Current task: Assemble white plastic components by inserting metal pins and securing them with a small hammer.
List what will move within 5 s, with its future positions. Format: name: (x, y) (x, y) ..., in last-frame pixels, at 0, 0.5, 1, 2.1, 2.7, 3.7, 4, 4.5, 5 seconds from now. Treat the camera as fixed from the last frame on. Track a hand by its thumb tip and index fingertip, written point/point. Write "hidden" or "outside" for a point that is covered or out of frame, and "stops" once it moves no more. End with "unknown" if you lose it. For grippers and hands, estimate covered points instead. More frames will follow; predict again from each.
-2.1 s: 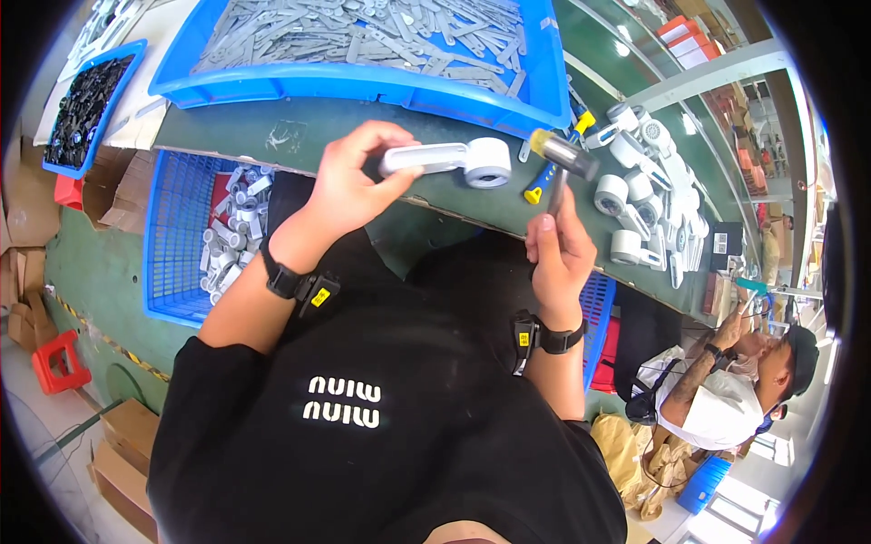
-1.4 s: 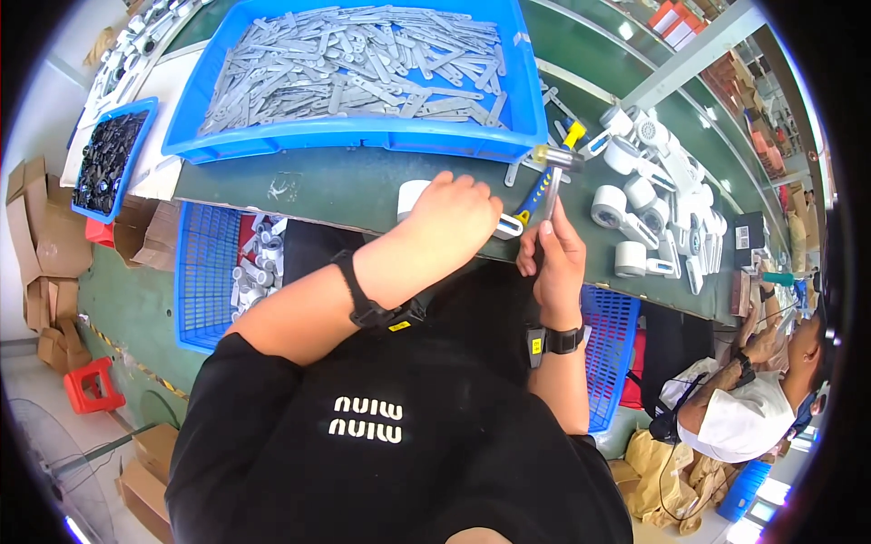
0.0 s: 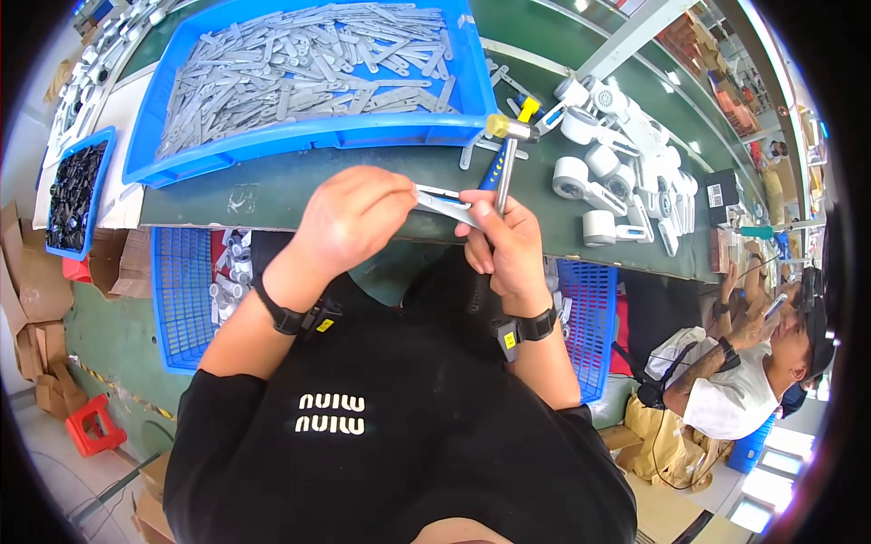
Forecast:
small mallet with yellow and black tips: (506, 160) (510, 158) (484, 150) (468, 158) (537, 205) (525, 209) (504, 224) (479, 199) (469, 197)
white plastic handheld fan housing: (435, 197) (426, 197) (421, 193) (368, 182) (404, 190) (406, 192) (409, 173) (429, 184) (433, 185)
flat gray cover strip: (444, 207) (433, 194) (431, 191) (452, 198) (456, 200) (458, 201) (439, 197) (407, 190) (410, 191)
left hand: (403, 205)/(408, 197) (413, 197)/(409, 180) (421, 201)/(411, 178) (434, 206)/(436, 196) (435, 206)/(431, 202) (428, 210)/(438, 196) (406, 244)/(414, 240) (392, 212)/(389, 192) (394, 212)/(394, 198)
right hand: (484, 200)/(465, 195) (472, 197)/(473, 203) (462, 187)/(467, 193) (456, 191)/(463, 195) (522, 253)/(525, 212) (523, 263)/(526, 224) (510, 268)/(512, 234) (495, 253)/(493, 216) (496, 247)/(495, 209)

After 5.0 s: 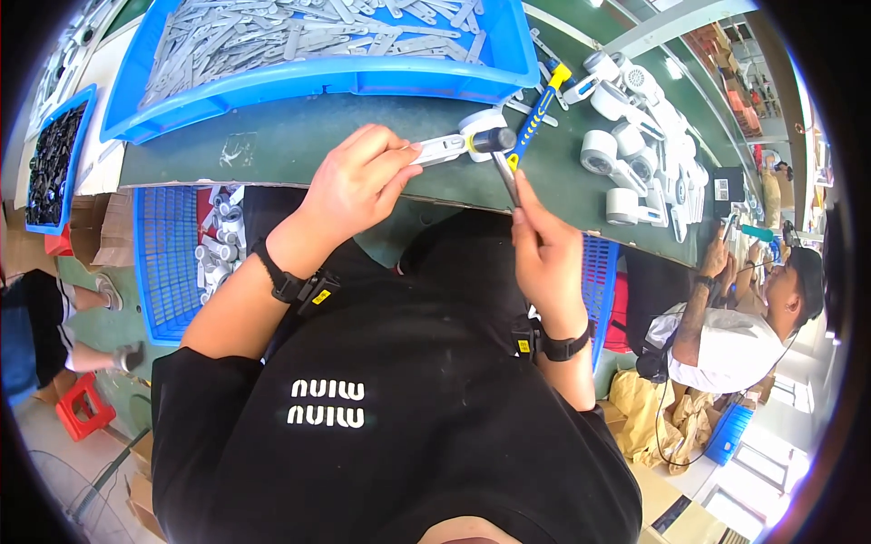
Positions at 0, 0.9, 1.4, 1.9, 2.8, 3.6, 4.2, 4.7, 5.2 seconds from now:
small mallet with yellow and black tips: (499, 159) (485, 149) (548, 155) (476, 163) (483, 170) (440, 170) (489, 160) (504, 147) (475, 156)
white plastic handheld fan housing: (455, 143) (452, 146) (455, 144) (447, 145) (434, 151) (455, 147) stops
flat gray cover strip: (435, 147) (431, 148) (427, 149) (412, 153) (414, 155) (413, 159) (427, 151) (434, 150) (422, 153)
left hand: (415, 170)/(418, 154) (414, 167)/(415, 152) (416, 170)/(410, 149) (420, 169)/(407, 126) (426, 171)/(402, 115) (426, 172)/(400, 114) (425, 174)/(411, 156) (426, 172)/(409, 158) (421, 171)/(410, 147)
right hand: (524, 216)/(526, 176) (506, 206)/(499, 162) (515, 210)/(518, 167) (493, 226)/(490, 183) (481, 235)/(477, 187) (464, 224)/(455, 183) (503, 223)/(500, 187) (516, 202)/(515, 166) (493, 210)/(489, 175)

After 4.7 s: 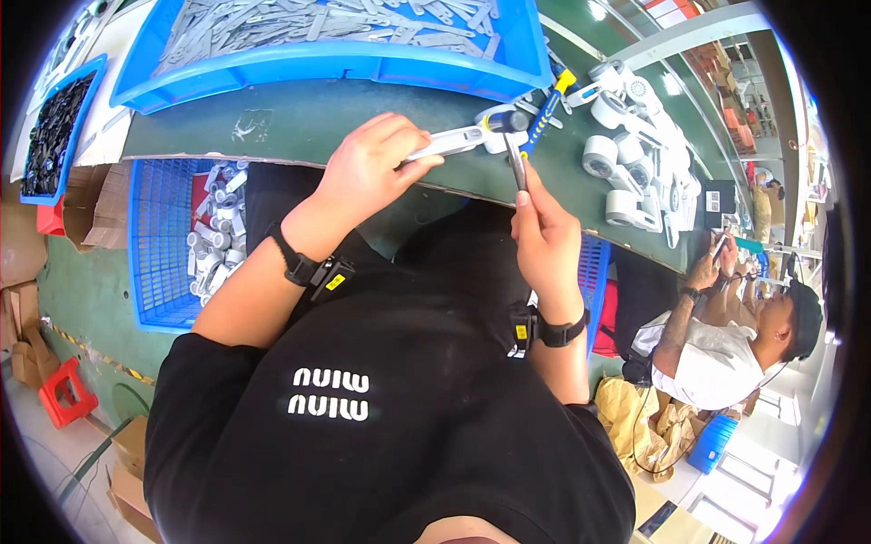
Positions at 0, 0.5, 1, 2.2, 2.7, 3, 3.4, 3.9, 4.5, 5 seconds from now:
small mallet with yellow and black tips: (513, 143) (485, 149) (559, 147) (641, 214) (552, 147) (448, 120) (540, 125) (536, 129) (517, 129) (522, 135)
white plastic handheld fan housing: (470, 136) (466, 138) (449, 127) hidden hidden hidden hidden hidden hidden hidden
white plastic handheld fan housing: (630, 211) (630, 211) (630, 211) (622, 213) (487, 150) (403, 131) (409, 132) stops
left hand: (437, 161)/(422, 146) (432, 159)/(424, 136) (440, 144)/(433, 116) (216, 286)/(211, 278) (152, 189)/(150, 190) (256, 22)/(256, 13) (321, 40)/(301, 25) (316, 22)/(298, 19) (326, 23)/(316, 15) (328, 23)/(322, 14)
right hand: (522, 195)/(522, 162) (500, 202)/(497, 168) (545, 188)/(544, 152) (639, 236)/(648, 214) (526, 181)/(535, 156) (449, 157)/(455, 128) (480, 163)/(485, 140) (482, 163)/(480, 147) (469, 167)/(470, 150) (473, 169)/(472, 152)

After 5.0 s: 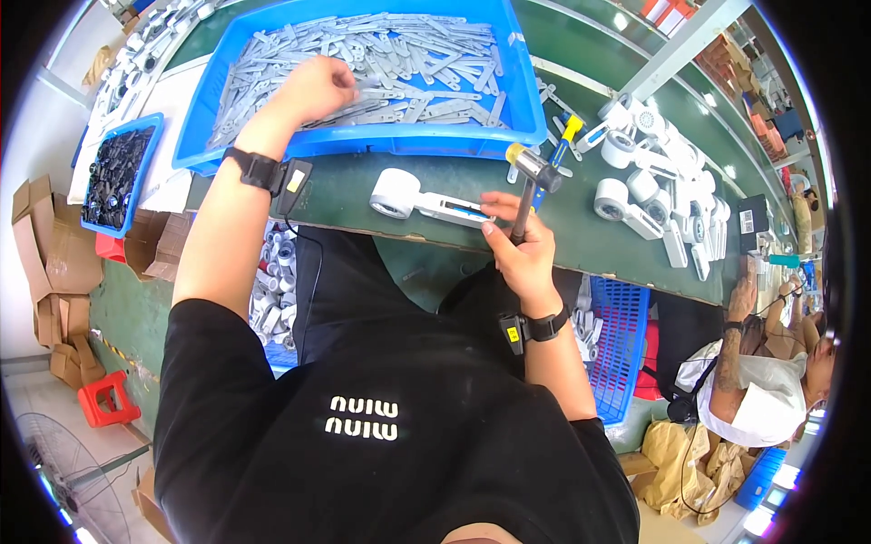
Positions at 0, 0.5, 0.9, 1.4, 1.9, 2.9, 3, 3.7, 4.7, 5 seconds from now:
small mallet with yellow and black tips: (528, 190) (536, 193) (550, 176) (550, 166) (537, 166) (500, 171) (502, 172) (527, 191) (560, 232) (557, 239)
white plastic handheld fan housing: (423, 201) (418, 201) (433, 199) (428, 203) (432, 204) (414, 198) (416, 199) (421, 203) (425, 206) (438, 213)
flat gray cover strip: hidden (356, 45) (442, 212) (463, 209) (460, 205) (475, 209) (476, 210) (477, 210) (481, 211) (492, 259)
left hand: (353, 100)/(347, 91) (364, 72)/(358, 66) (458, 220)/(458, 210) (473, 227)/(474, 187) (443, 216)/(443, 192) (451, 217)/(451, 205) (454, 221)/(455, 207) (452, 216)/(457, 213) (456, 217)/(464, 209) (468, 250)/(487, 244)
right hand: (485, 227)/(484, 211) (490, 225)/(488, 206) (490, 213)/(482, 182) (499, 205)/(495, 205) (496, 206)/(496, 208) (486, 208)/(488, 209) (486, 209)/(487, 210) (530, 244)/(532, 203) (554, 267)/(552, 234) (556, 274)/(552, 245)

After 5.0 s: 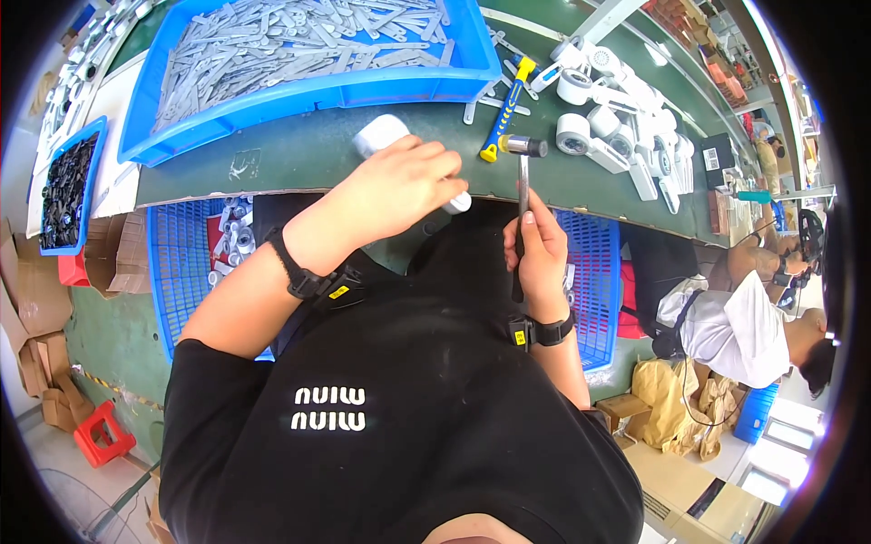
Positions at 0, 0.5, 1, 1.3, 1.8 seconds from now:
small mallet with yellow and black tips: (523, 177) (512, 176) (537, 137) (481, 144) (463, 147)
white plastic handheld fan housing: (397, 150) (456, 139) (443, 144) stops
flat gray cover strip: (459, 201) (435, 144) (418, 144) stops
left hand: (432, 194)/(451, 186) (417, 166)/(424, 148) (396, 155)/(402, 144) stops
right hand: (526, 212)/(518, 184) (516, 213)/(511, 185) (526, 200)/(532, 152) (501, 206)/(495, 156) (495, 206)/(484, 152)

